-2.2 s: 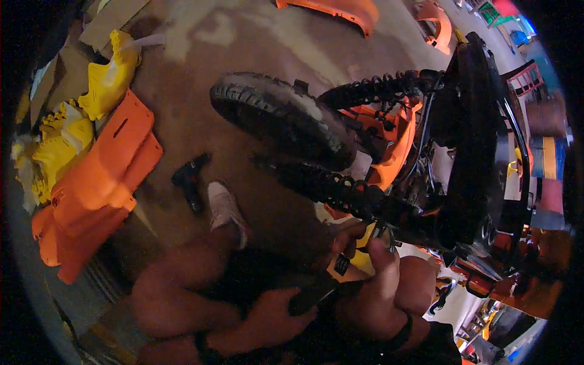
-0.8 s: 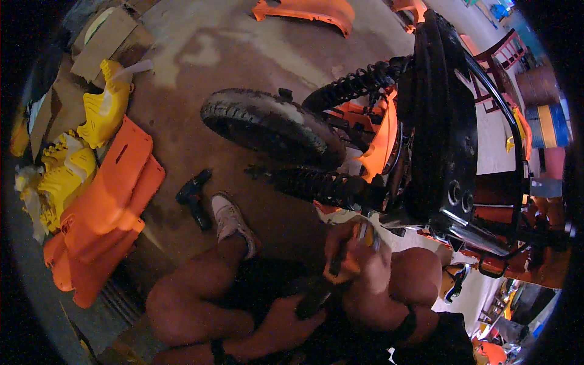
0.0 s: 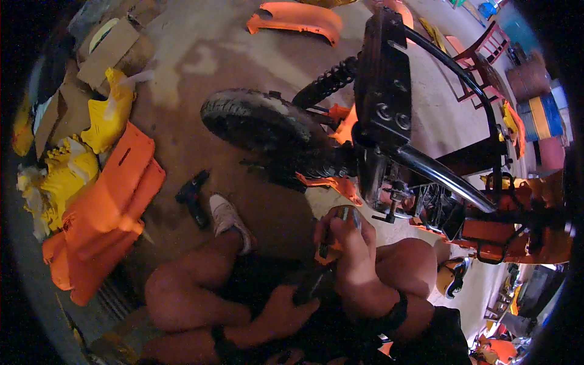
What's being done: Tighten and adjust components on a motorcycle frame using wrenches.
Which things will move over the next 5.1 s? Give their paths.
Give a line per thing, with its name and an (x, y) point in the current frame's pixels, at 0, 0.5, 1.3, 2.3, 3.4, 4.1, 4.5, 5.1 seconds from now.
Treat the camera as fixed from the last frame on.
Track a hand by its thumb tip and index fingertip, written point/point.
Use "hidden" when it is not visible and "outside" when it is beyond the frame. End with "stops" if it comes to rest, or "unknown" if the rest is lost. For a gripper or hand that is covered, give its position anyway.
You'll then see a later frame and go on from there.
large adjustable wrench: (324, 259) (286, 276) (220, 214) (236, 154) (231, 151) (274, 151) (271, 196) (246, 181)
left hand: (317, 301)/(308, 289) (285, 325)/(279, 303) (200, 234)/(191, 234) (217, 138)/(231, 173) (214, 139)/(225, 165) (258, 153)/(235, 187) (270, 196)/(215, 199) (244, 186)/(201, 181)
right hand: (334, 219)/(328, 224) (275, 295)/(299, 244) (234, 234)/(233, 227) (367, 292)/(355, 259) (357, 294)/(341, 262) (467, 309)/(456, 283) (327, 245)/(320, 223) (251, 192)/(244, 184)

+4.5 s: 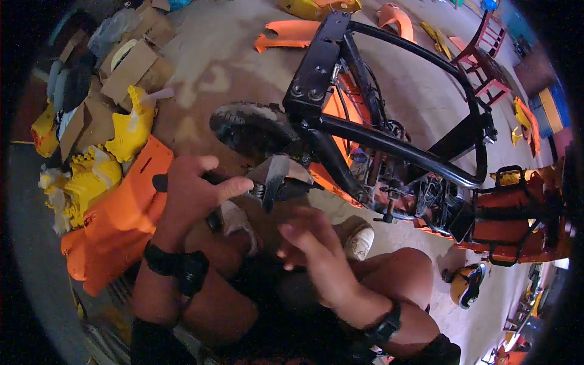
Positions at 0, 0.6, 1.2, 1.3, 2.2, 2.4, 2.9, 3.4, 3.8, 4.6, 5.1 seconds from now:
large adjustable wrench: (248, 185) (232, 175) (231, 168) (228, 168) (225, 172) (222, 168) (218, 175) (226, 170) (223, 172) stops
left hand: (245, 184)/(204, 187) (231, 180)/(197, 175) (233, 184)/(195, 170) (232, 183)/(195, 168) (225, 175)/(205, 167) (222, 170)/(205, 165) (218, 171)/(203, 170) (227, 166)/(211, 166) (218, 167)/(201, 169) (220, 168)/(196, 171) (216, 168)/(193, 173)
right hand: (290, 225)/(292, 211) (232, 182)/(229, 177) (255, 170)/(248, 150) (252, 173)/(244, 153) (227, 171)/(232, 162) (227, 165)/(230, 158) (216, 167)/(221, 157) (229, 162)/(231, 153) (227, 162)/(233, 153) (223, 161)/(220, 168) (217, 164)/(238, 167)

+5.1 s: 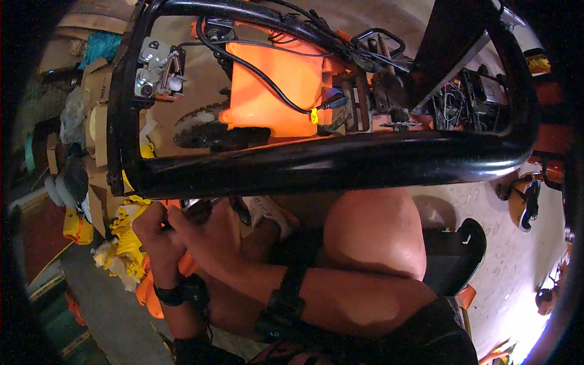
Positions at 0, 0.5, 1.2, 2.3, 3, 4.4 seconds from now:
large adjustable wrench: (184, 209) (186, 207) (189, 207) (174, 208) (163, 203) (174, 201)
left hand: (179, 208)/(163, 225) (180, 208)/(165, 224) (187, 205)/(168, 224) (175, 209)/(148, 230) (157, 209)/(127, 216) (160, 207)/(142, 204)
right hand: (170, 213)/(201, 191) (176, 208)/(193, 202) (177, 211)/(190, 202) (158, 208)/(173, 195) (155, 194)/(160, 189) (163, 177)/(167, 167)

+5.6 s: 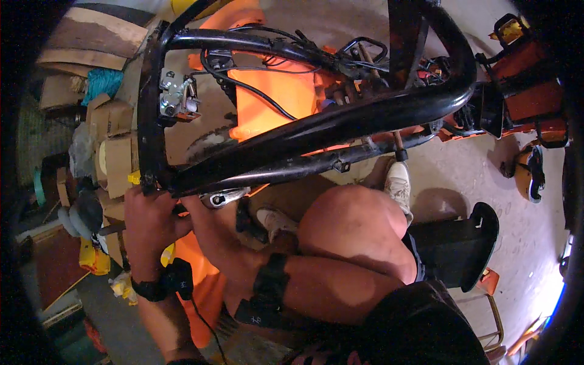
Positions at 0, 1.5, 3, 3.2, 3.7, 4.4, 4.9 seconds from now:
large adjustable wrench: (190, 206) (195, 221) (198, 214) (199, 213) (217, 223) (285, 248) (318, 235)
left hand: (188, 207)/(181, 195) (194, 239)/(172, 237) (202, 219)/(189, 222) (208, 221)/(197, 227) (226, 252)/(218, 241) (336, 282)/(330, 263) (349, 276)/(338, 247)
right hand: (183, 189)/(190, 176) (181, 212)/(184, 219) (186, 202)/(194, 203) (186, 203)/(202, 202) (204, 220)/(223, 206) (278, 262)/(285, 238) (295, 256)/(288, 228)

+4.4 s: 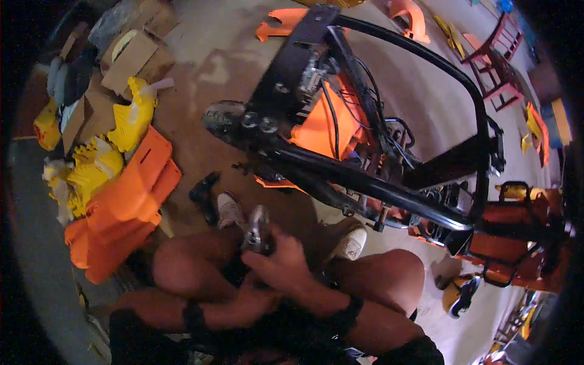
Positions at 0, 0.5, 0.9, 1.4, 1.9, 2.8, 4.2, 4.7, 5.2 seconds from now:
large adjustable wrench: (255, 245) (295, 249) (298, 269) (288, 260) (264, 238) (245, 219) (290, 226) (275, 224) (278, 222)
left hand: (283, 295)/(283, 277) (301, 295)/(299, 267) (283, 302)/(280, 269) (267, 294)/(269, 261) (244, 272)/(249, 242) (180, 216)/(209, 197) (285, 268)/(283, 254) (278, 246)/(277, 240) (279, 250)/(277, 246)
right hand: (247, 254)/(260, 236) (272, 257)/(277, 231) (276, 274)/(287, 246) (306, 232)/(299, 216) (262, 208)/(268, 191) (263, 242)/(269, 216) (273, 216)/(282, 214) (261, 215)/(279, 226) (259, 221)/(272, 220)

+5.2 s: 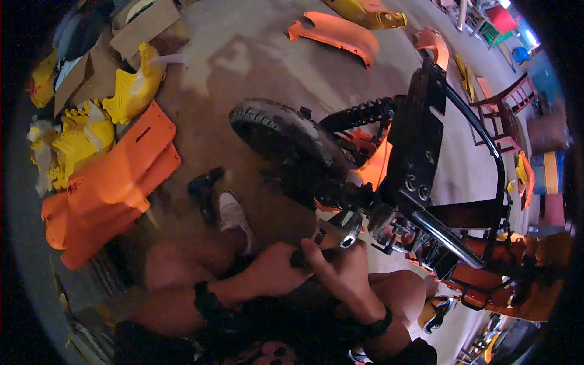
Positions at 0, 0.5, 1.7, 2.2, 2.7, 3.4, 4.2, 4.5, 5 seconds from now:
large adjustable wrench: (318, 244) (322, 244) stops
left hand: (313, 269)/(304, 263) (317, 274)/(310, 266) (319, 276)/(310, 267) stops
right hand: (310, 245)/(318, 243) (314, 249)/(320, 247) (321, 243)/(325, 236) (325, 241)/(341, 224) (325, 237)/(330, 233) (319, 246)/(329, 238) (321, 241)/(329, 236) (320, 240)/(327, 235) (320, 240)/(325, 229)

